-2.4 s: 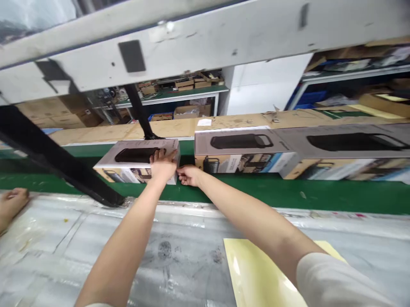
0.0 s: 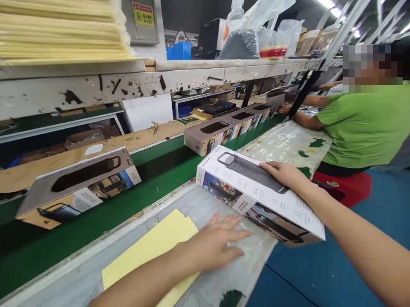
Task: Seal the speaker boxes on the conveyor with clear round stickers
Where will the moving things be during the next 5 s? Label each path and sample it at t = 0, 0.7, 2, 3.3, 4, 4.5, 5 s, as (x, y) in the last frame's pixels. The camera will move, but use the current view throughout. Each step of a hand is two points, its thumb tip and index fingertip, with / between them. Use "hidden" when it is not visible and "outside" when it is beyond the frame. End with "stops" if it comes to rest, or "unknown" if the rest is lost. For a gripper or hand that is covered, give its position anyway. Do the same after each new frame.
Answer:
speaker box: (80, 187) (99, 185) (114, 195) (114, 195) (114, 195) (112, 191) (113, 190)
speaker box: (259, 194) (200, 189) stops
clear round stickers: hidden hidden hidden hidden (155, 258) (114, 182) (102, 184)
left hand: (240, 248)/(246, 224) (118, 189)/(113, 173) (142, 292)/(134, 245) (127, 295)/(138, 291) (119, 299)/(142, 288) (116, 201)/(115, 190) (112, 203)/(114, 193)
right hand: (260, 161)/(267, 166) (184, 262)/(177, 241) (131, 271)/(134, 275) (152, 257)/(138, 262) (156, 251)/(145, 249) (127, 198)/(118, 185) (119, 199)/(101, 188)

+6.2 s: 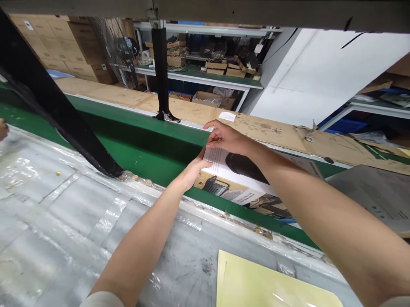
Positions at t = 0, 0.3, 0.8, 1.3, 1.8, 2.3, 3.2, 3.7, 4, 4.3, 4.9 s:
speaker box: (256, 177) (256, 176) (251, 170) (247, 168) (239, 170) (239, 170) (239, 170) (239, 170) (228, 169) (229, 171) (220, 165)
clear round stickers: hidden hidden hidden hidden outside outside outside outside (277, 125) (234, 113) (246, 113)
left hand: (213, 163)/(215, 148) (209, 162)/(211, 149) (207, 155)/(199, 134) (214, 158)/(209, 132) outside outside outside (275, 191)/(277, 196) (222, 134)/(220, 137) (217, 134)/(215, 137) (221, 133)/(221, 132)
right hand: (206, 147)/(204, 132) (212, 140)/(202, 134) (214, 166)/(202, 163) outside outside outside outside outside (263, 150)/(275, 126) (227, 135)/(230, 116) (242, 134)/(244, 113)

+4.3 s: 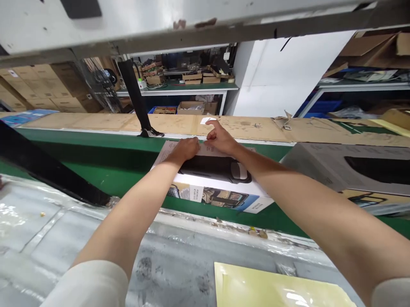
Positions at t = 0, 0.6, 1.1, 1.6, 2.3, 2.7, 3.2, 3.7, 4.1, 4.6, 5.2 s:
speaker box: (215, 177) (204, 172) (190, 169) (189, 170) (187, 167) (179, 170) stops
clear round stickers: (206, 121) (216, 120) (271, 156) (252, 155) hidden hidden hidden hidden hidden hidden hidden
left hand: (196, 143)/(196, 146) (199, 142)/(200, 140) (254, 150)/(248, 148) (247, 154)/(246, 153) (256, 153)/(254, 145) outside outside outside/(311, 305) outside outside outside
right hand: (204, 142)/(204, 124) (217, 139)/(215, 120) (273, 164)/(276, 155) (239, 160)/(254, 151) (317, 249)/(286, 227) outside outside outside outside outside outside

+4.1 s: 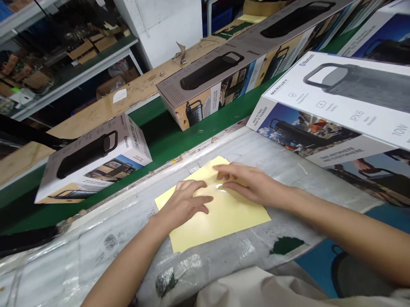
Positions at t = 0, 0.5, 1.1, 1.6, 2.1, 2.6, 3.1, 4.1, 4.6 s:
speaker box: (206, 84) (206, 84) (206, 84) (206, 84) (188, 96) (183, 99) (179, 101) (172, 109) (172, 113)
clear round stickers: (219, 185) (207, 184) (207, 184) (264, 112) (198, 76) (174, 92) (166, 88) (160, 103) (157, 82)
left hand: (208, 208)/(211, 202) (202, 205)/(213, 199) (201, 205)/(213, 199) (205, 174)/(206, 175) (183, 120)/(180, 98) (178, 124)/(175, 102) (176, 126)/(172, 104) (170, 130)/(167, 109) (167, 132)/(165, 111)
right hand: (226, 181)/(210, 169) (220, 186)/(206, 188) (226, 184)/(205, 184) (258, 145)/(267, 116) (204, 103)/(199, 79) (188, 110)/(174, 95) (180, 108)/(170, 89) (175, 120)/(160, 102) (165, 114)/(160, 82)

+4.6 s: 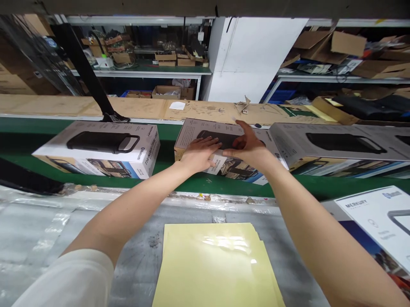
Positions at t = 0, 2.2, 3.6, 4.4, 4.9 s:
speaker box: (229, 151) (211, 145) (199, 149) stops
clear round stickers: hidden hidden (243, 294) (244, 304) (348, 210)
left hand: (212, 162)/(223, 145) (174, 139)/(170, 132) (217, 257)/(238, 270) (224, 264)/(239, 267) (221, 187)/(235, 186)
right hand: (223, 149)/(234, 120) (250, 278)/(240, 275) outside/(245, 301) outside (311, 248)/(342, 221)

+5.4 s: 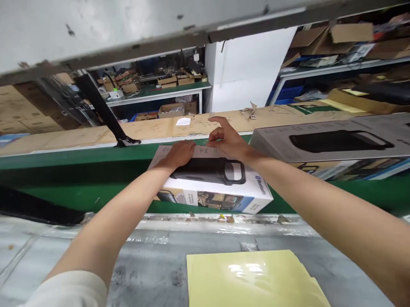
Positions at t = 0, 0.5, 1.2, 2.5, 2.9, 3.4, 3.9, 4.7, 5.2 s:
speaker box: (210, 178) (205, 178) (192, 172) (184, 175) (183, 180) (171, 173) (175, 175) stops
clear round stickers: (208, 121) (198, 123) (251, 153) (234, 159) hidden hidden hidden hidden hidden
clear round stickers: hidden hidden hidden hidden hidden hidden hidden (370, 305) (326, 299)
left hand: (193, 146)/(195, 148) (186, 147)/(189, 147) (192, 140)/(190, 143) (247, 139)/(233, 160) (243, 161)/(230, 164) (204, 166)/(208, 148) outside outside outside
right hand: (206, 146)/(208, 122) (202, 142)/(196, 124) (249, 153)/(259, 152) (228, 160)/(235, 163) (240, 191)/(250, 195) outside outside outside outside/(354, 301)

